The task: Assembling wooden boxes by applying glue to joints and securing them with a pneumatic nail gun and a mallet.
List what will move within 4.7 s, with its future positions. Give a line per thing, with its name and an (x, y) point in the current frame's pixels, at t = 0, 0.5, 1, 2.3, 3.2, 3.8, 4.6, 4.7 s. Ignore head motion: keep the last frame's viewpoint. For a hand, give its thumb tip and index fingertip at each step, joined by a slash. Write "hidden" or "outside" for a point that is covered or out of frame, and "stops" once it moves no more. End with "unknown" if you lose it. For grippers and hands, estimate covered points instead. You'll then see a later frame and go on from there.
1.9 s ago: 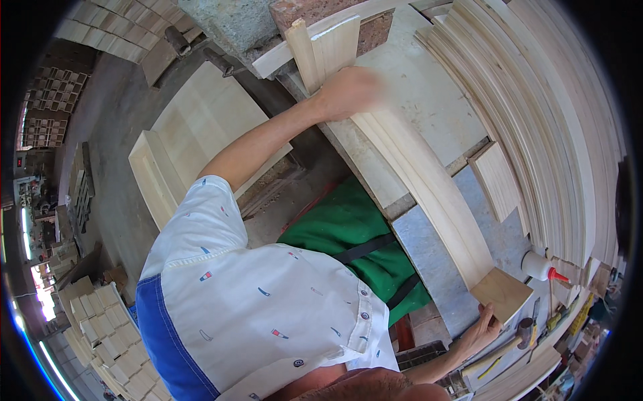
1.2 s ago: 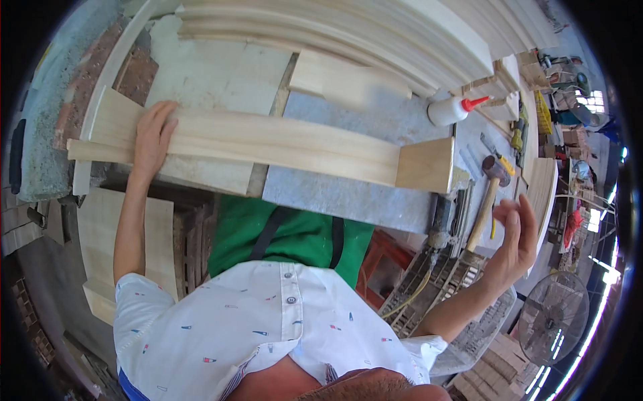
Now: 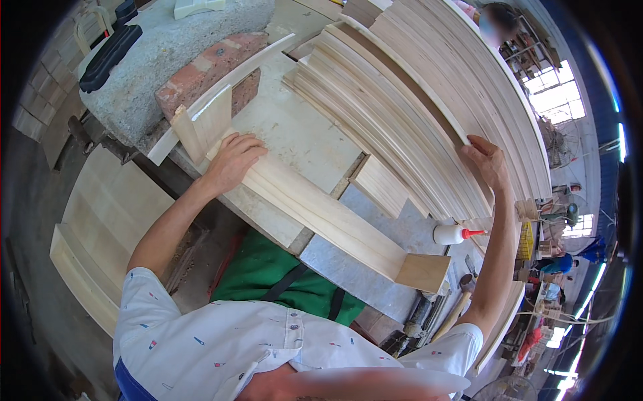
long pale wooden board: (414, 74) (470, 83) (364, 171) (315, 162) (305, 161) (306, 162) (352, 198) (365, 213)
left hand: (254, 160)/(262, 151) (255, 160)/(264, 149) (343, 186)/(360, 180) (267, 156)/(275, 139) (258, 156)/(265, 136) (253, 154)/(262, 140) (283, 191)/(333, 162) (282, 187)/(332, 159)
right hand: (467, 149)/(473, 137) (510, 164)/(513, 159) (452, 260)/(453, 257) (373, 256)/(386, 206) (372, 252)/(379, 198) (372, 249)/(376, 196) (361, 233)/(380, 194) (437, 251)/(456, 230)

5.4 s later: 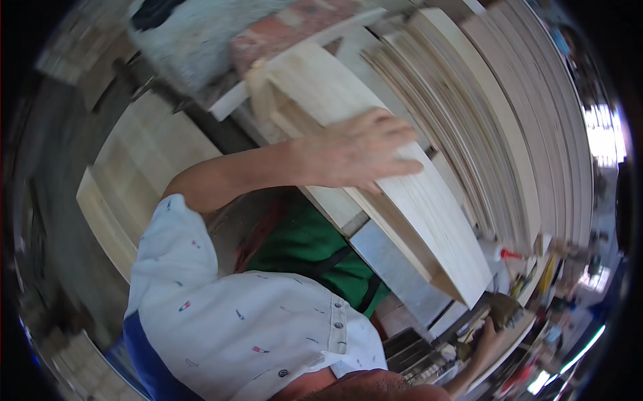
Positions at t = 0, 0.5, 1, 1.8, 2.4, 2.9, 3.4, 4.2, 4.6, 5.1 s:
long pale wooden board: (397, 165) (394, 147) (391, 174) (385, 174) (378, 164) (380, 165) (380, 147) (386, 152) (432, 210) (459, 236)
yellow-green pneumatic nail gun: (492, 315) (470, 69) (324, 33) (324, 36) (326, 28) (335, 32) (360, 20) (393, 24) (536, 322) (470, 322)
left hand: (373, 183)/(419, 160) (382, 175)/(405, 160) (351, 175)/(365, 163) (350, 172)/(364, 162) (351, 172)/(361, 164) (351, 172)/(364, 164) (349, 171)/(365, 162) (346, 168)/(358, 159) (349, 165)/(365, 153) (459, 288)/(479, 297)
right hand: (490, 318)/(491, 318) (506, 104)/(505, 101) (340, 44)/(370, 54) (336, 53)/(363, 52) (350, 36)/(374, 52) (348, 42)/(377, 45) (376, 32)/(397, 36) (391, 21)/(410, 32) (541, 334)/(538, 332) (472, 328)/(467, 328)

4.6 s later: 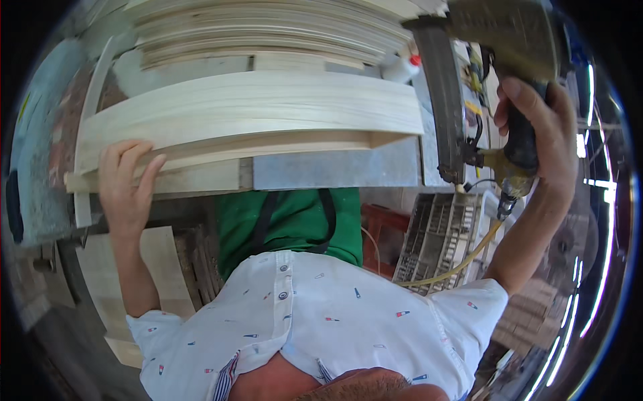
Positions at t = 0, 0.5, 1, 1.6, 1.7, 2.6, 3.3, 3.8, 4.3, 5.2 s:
long pale wooden board: (256, 103) (301, 93) (322, 94) (320, 96) (319, 95) (275, 96) (280, 97) (356, 109) (375, 101) (370, 103)
yellow-green pneumatic nail gun: (492, 80) (452, 146) (432, 145) (426, 142) (427, 141) (478, 147) (482, 152) (430, 155) (423, 153) (424, 153)
left hand: (157, 158)/(148, 143) (386, 127)/(418, 117) (393, 125)/(407, 116) (398, 130)/(408, 117) (399, 131)/(409, 118) (399, 130)/(409, 117) (399, 135)/(412, 114) (400, 99)/(414, 88) (400, 96)/(394, 85) (396, 91)/(393, 84)
right hand: (508, 82)/(506, 87) (453, 148)/(450, 152) (431, 144)/(431, 151) (425, 139)/(428, 149) (425, 140)/(428, 149) (484, 157)/(485, 152) (487, 164)/(488, 158) (436, 165)/(439, 165) (423, 174)/(431, 159) (426, 173)/(432, 160)

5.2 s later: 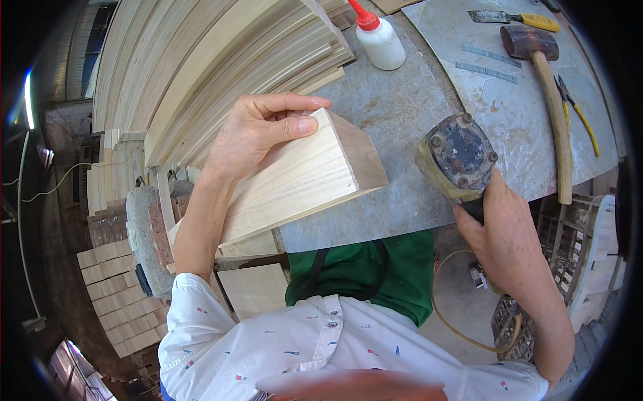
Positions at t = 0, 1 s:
long pale wooden board: (263, 190) (268, 203)
yellow-green pneumatic nail gun: (460, 170) (474, 84)
left hand: (317, 126)/(322, 107) (331, 119)/(331, 99)
right hand: (466, 211)/(480, 178) (496, 131)/(508, 122)

